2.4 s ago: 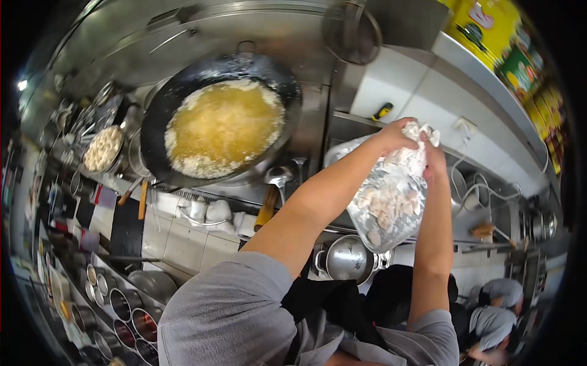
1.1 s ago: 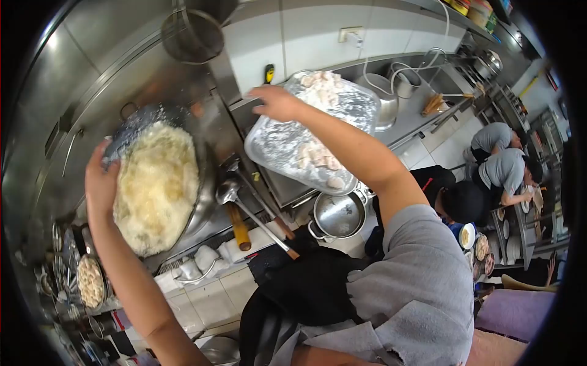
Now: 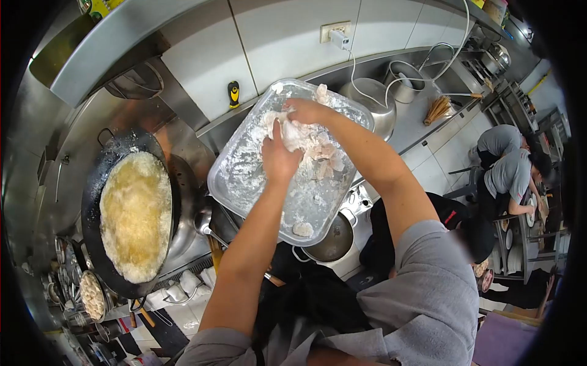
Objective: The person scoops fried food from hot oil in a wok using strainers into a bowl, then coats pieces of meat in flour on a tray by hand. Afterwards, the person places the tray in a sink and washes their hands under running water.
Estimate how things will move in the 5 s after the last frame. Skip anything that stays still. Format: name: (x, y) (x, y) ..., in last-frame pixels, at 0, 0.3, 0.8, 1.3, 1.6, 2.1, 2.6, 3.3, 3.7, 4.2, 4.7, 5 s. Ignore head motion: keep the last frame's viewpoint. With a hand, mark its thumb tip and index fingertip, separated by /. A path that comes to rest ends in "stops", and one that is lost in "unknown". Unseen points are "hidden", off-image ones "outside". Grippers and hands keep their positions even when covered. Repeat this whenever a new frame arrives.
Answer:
handful of floured meat pieces: (295, 134) (295, 133) (298, 129) (292, 104) (305, 125) (128, 227) (108, 245) hidden hidden hidden hidden hidden
small clump of floured meat pieces: hidden hidden hidden hidden hidden hidden hidden hidden hidden (287, 90) (280, 129) (304, 202)
small clump of floured meat pieces: hidden hidden hidden hidden hidden hidden hidden hidden hidden (305, 153) (319, 130) (318, 132)
left hand: (293, 151)/(271, 123) (276, 117)/(267, 111) (285, 137)/(280, 102) (303, 117)/(291, 86) (312, 135)/(303, 106) (147, 222)/(132, 196) (96, 242)/(85, 228) (251, 185)/(238, 154) (301, 162)/(293, 139) (280, 92)/(283, 80) (279, 135)/(278, 121) (298, 207)/(312, 191)
right hand: (287, 122)/(284, 108) (313, 111)/(309, 107) (317, 141)/(323, 106) (286, 102)/(297, 87) (298, 123)/(312, 104) (128, 219)/(127, 196) (93, 221)/(82, 221) (318, 98)/(329, 88) (283, 120)/(275, 110) (314, 161)/(303, 154) (322, 137)/(318, 124) (321, 139)/(316, 128)

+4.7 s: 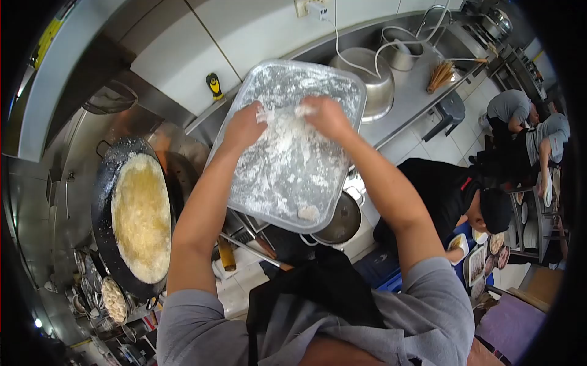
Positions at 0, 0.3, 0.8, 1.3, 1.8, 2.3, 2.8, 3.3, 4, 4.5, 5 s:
floured metal tray: (286, 146) (286, 146) (286, 146) (286, 146) (286, 146) (276, 147) (261, 179) outside outside outside outside
small clump of floured meat pieces: (262, 115) (294, 191) (308, 211) (189, 196) (117, 234) hidden hidden hidden hidden hidden hidden
small clump of floured meat pieces: (304, 111) (304, 112) (303, 123) (199, 161) (122, 209) hidden hidden hidden hidden hidden hidden
left hand: (262, 122)/(259, 107) (287, 197)/(300, 179) (300, 221)/(307, 204) (191, 201)/(190, 193) (115, 226)/(101, 214) (247, 222)/(256, 226) (231, 244)/(236, 239) unknown
right hand: (309, 118)/(302, 104) (309, 119)/(302, 108) (309, 128)/(303, 115) (196, 167)/(194, 155) (112, 203)/(104, 203) (284, 100)/(284, 98) (285, 126)/(280, 119) unknown

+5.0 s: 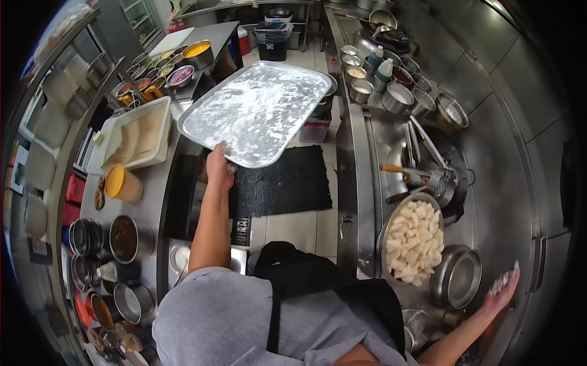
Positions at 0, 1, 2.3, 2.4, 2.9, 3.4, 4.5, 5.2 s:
floured metal tray: (254, 112) (255, 25) (265, 18) (267, 16) (264, 17) (245, 20) (194, 1) (204, 13)
left hand: (223, 142)/(232, 142) (244, 30)/(248, 31) (264, 12)/(263, 15) (265, 7)/(263, 10) (261, 10)/(259, 12) (232, 14)/(233, 15) outside (198, 17)/(195, 20)
right hand: (514, 272)/(518, 262) (415, 76)/(417, 77) (306, 17)/(306, 18) (308, 16)/(307, 17) (301, 9)/(301, 11) (285, 3)/(285, 5) outside outside

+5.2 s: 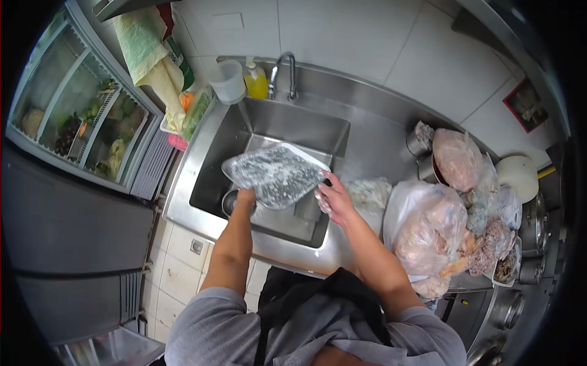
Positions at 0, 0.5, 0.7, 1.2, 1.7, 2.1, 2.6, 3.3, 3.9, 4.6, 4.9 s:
left hand: (256, 189)/(248, 191) (249, 151)/(252, 154) (265, 118)/(272, 119) (261, 107)/(276, 108) (261, 109)/(269, 113) (274, 104)/(276, 105) (286, 136)/(283, 122) (477, 247)/(482, 242) (462, 306)/(462, 306) outside outside
right hand: (320, 187)/(320, 173) (254, 118)/(263, 107) (265, 111)/(271, 110) (266, 104)/(267, 109) (262, 112)/(263, 108) (287, 131)/(288, 125) (402, 320)/(404, 315) outside outside outside outside

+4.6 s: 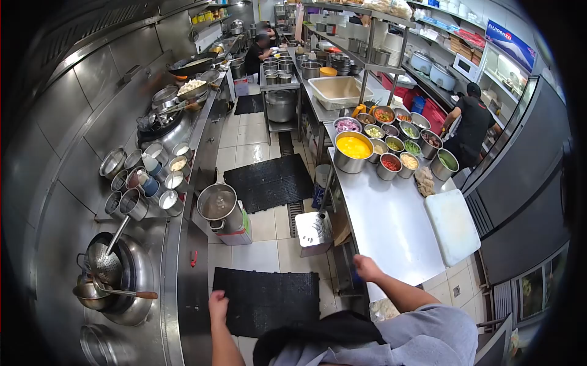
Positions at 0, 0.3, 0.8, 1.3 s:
left hand: (227, 300)/(223, 293) (240, 219)/(240, 214) (216, 226)/(215, 227) (227, 118)/(226, 118)
right hand: (359, 266)/(358, 264) (364, 246)/(372, 255) (316, 146)/(317, 144) (288, 123)/(290, 120)

